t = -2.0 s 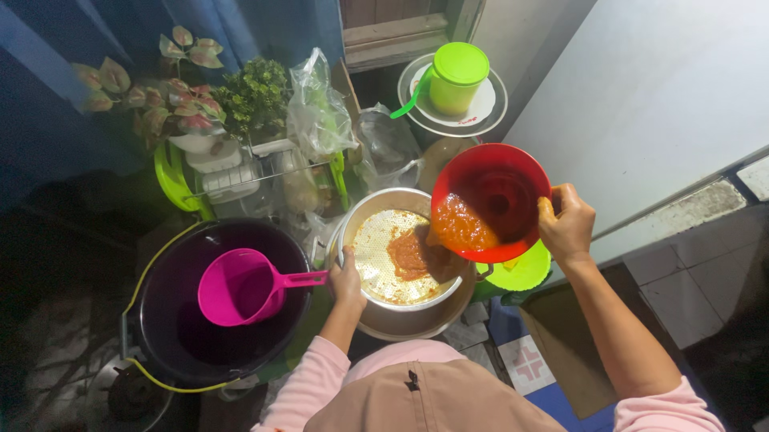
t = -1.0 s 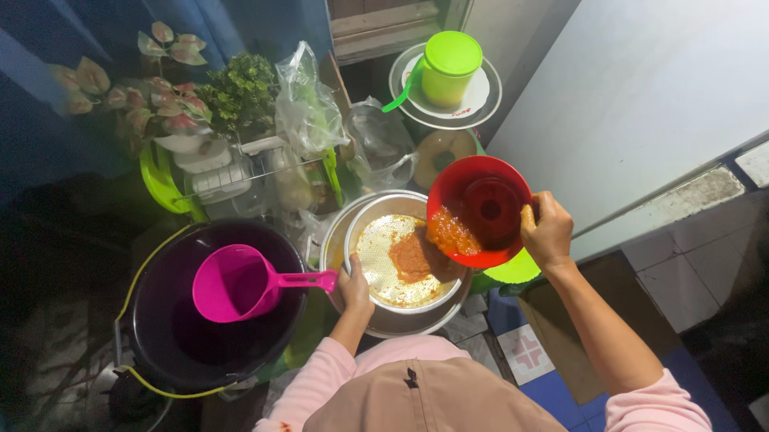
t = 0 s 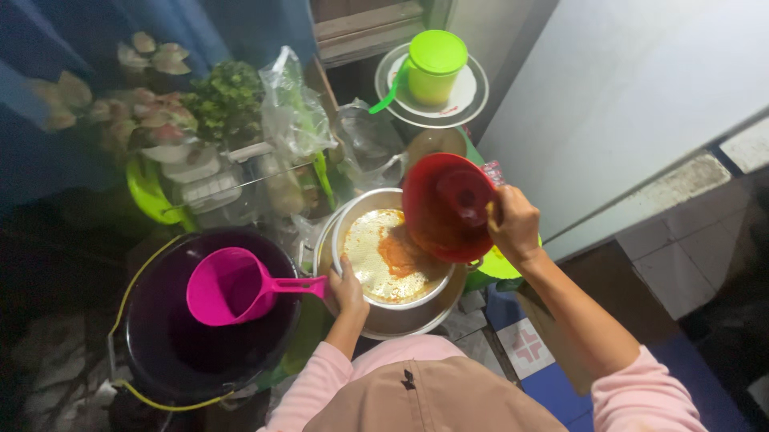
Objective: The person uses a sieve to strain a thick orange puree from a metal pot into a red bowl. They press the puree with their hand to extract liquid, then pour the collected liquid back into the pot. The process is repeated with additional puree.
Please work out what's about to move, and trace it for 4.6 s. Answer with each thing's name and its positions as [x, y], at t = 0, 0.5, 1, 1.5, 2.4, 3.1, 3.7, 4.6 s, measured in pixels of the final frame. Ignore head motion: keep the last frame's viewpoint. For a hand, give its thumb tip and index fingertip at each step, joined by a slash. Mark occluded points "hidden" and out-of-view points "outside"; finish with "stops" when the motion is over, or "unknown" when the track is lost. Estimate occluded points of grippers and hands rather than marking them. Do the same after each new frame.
red plastic bowl: [451, 208] [441, 211] [441, 207] [434, 206] [449, 205] [448, 217] stops
round metal sieve: [393, 248] [386, 253] [387, 254] [390, 253] [383, 251] [376, 248] stops
left hand: [344, 258]/[348, 256] [337, 260]/[337, 252] [336, 260]/[336, 252] [339, 258]/[340, 250] [330, 250]/[334, 244] [331, 227]/[335, 221] stops
right hand: [492, 202]/[496, 194] [479, 207]/[484, 209] [476, 224]/[482, 228] [475, 237]/[481, 235] [489, 233]/[490, 230] [492, 244]/[490, 238] stops

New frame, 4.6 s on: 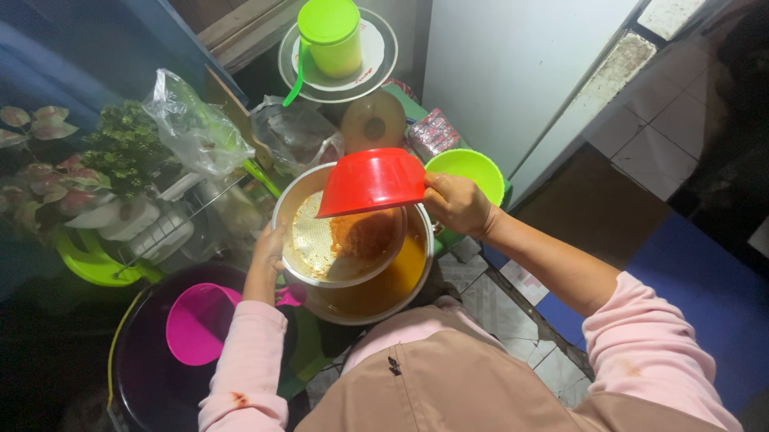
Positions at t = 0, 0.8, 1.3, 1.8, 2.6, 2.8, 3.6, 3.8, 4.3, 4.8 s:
red plastic bowl: [373, 182] [382, 172] [449, 123] [483, 140] [464, 183] stops
round metal sieve: [340, 223] [340, 220] [349, 219] [354, 216] [352, 218] [352, 215] stops
left hand: [286, 218]/[290, 212] [286, 217]/[290, 211] [294, 219]/[297, 213] [300, 224]/[301, 215] stops
right hand: [425, 197]/[421, 191] [443, 164]/[445, 161] [498, 138]/[505, 141] [517, 155]/[523, 157] [493, 181]/[503, 182] [486, 170]/[490, 165] [420, 188]/[422, 188] [435, 207]/[436, 210] [443, 219]/[440, 218] [435, 146]/[427, 147]

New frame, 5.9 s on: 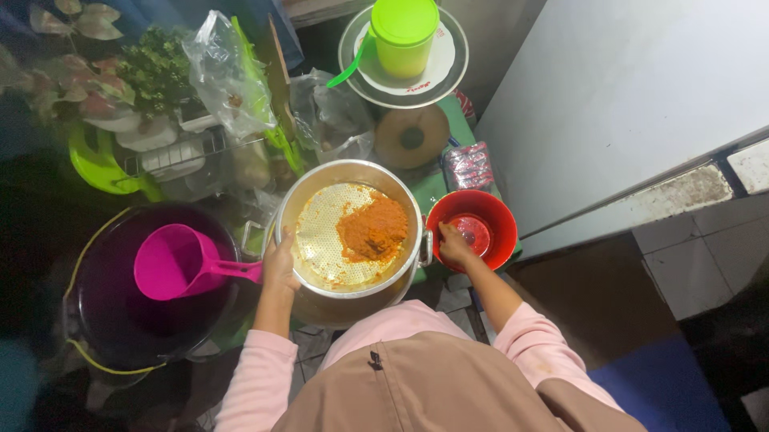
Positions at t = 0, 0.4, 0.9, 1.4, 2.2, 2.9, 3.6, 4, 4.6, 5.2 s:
left hand: [290, 229]/[291, 218] [292, 227]/[293, 218] [296, 222]/[298, 212] [295, 222]/[297, 213] [300, 236]/[305, 233] [302, 237]/[308, 232] [299, 236]/[303, 233] [298, 238]/[303, 232] [294, 237]/[298, 233] [294, 237]/[296, 233]
right hand: [439, 235]/[433, 214] [446, 256]/[456, 260] [453, 265]/[444, 259] [461, 223]/[457, 219] [355, 257]/[360, 233] [347, 223]/[347, 220] [328, 224]/[349, 214] [327, 226]/[350, 214] [326, 226]/[348, 215] [323, 220]/[344, 218]

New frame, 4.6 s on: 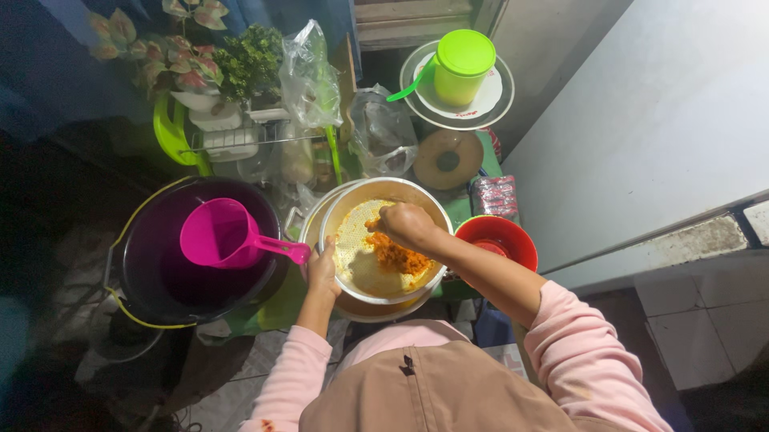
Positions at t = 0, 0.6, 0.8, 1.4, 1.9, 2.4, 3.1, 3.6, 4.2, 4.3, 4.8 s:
round metal sieve: [386, 240] [385, 240] [386, 240] [385, 240] [372, 235] [365, 234] [361, 237] [363, 238] [371, 240] [370, 240] [374, 245]
left hand: [331, 239]/[333, 237] [330, 239]/[332, 236] [330, 239]/[331, 237] [329, 239]/[330, 235] [312, 238]/[316, 235] [306, 240]/[309, 236] [306, 239]/[309, 237] [308, 240]/[311, 236] [316, 241]/[319, 237] stops
right hand: [370, 229]/[390, 224] [368, 224]/[386, 227] [373, 223]/[391, 227] [385, 222]/[384, 213] [379, 225]/[385, 225] [376, 231]/[380, 230] [474, 228]/[464, 218] [495, 262]/[499, 253] [460, 217]/[460, 205] [423, 248]/[416, 219] [377, 237]/[379, 219]

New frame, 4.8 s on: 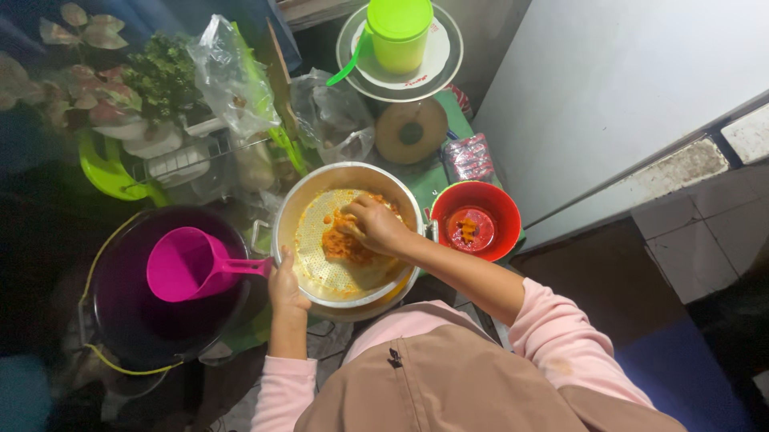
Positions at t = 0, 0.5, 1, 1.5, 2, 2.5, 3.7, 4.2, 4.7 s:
round metal sieve: [348, 235] [354, 238] [353, 237] [352, 237] [349, 236] [348, 234] [330, 224] [320, 220] [339, 226]
left hand: [288, 248]/[291, 240] [293, 247]/[298, 238] [293, 247]/[297, 238] [291, 247]/[294, 240] [289, 248]/[292, 240] [286, 246]/[290, 239] [269, 245]/[281, 240] [258, 244]/[277, 233] [275, 244]/[290, 236]
right hand: [342, 231]/[341, 212] [348, 257]/[335, 247] [343, 211]/[339, 216] [334, 243]/[332, 239] [324, 246]/[340, 236] [327, 240]/[347, 228] [336, 217]/[342, 221] [331, 217]/[338, 223] [344, 219]/[351, 223]

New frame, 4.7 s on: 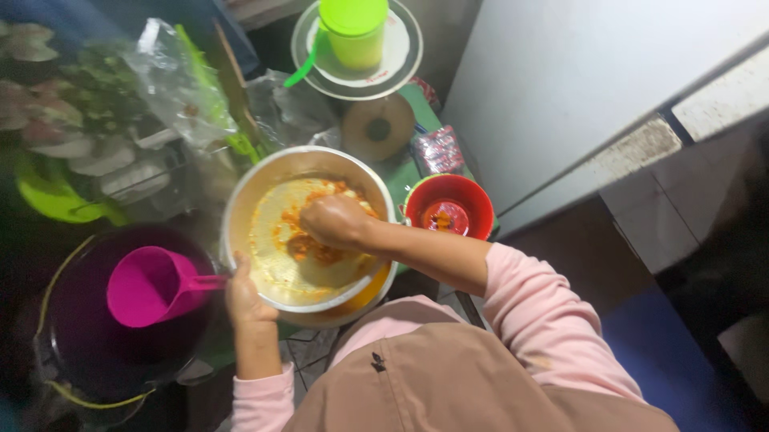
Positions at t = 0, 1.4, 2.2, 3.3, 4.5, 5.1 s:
right hand: [313, 222]/[320, 225] [312, 222]/[318, 223] [311, 223]/[317, 223] [330, 213]/[311, 199] [373, 171]/[365, 154] [447, 214]/[449, 201]

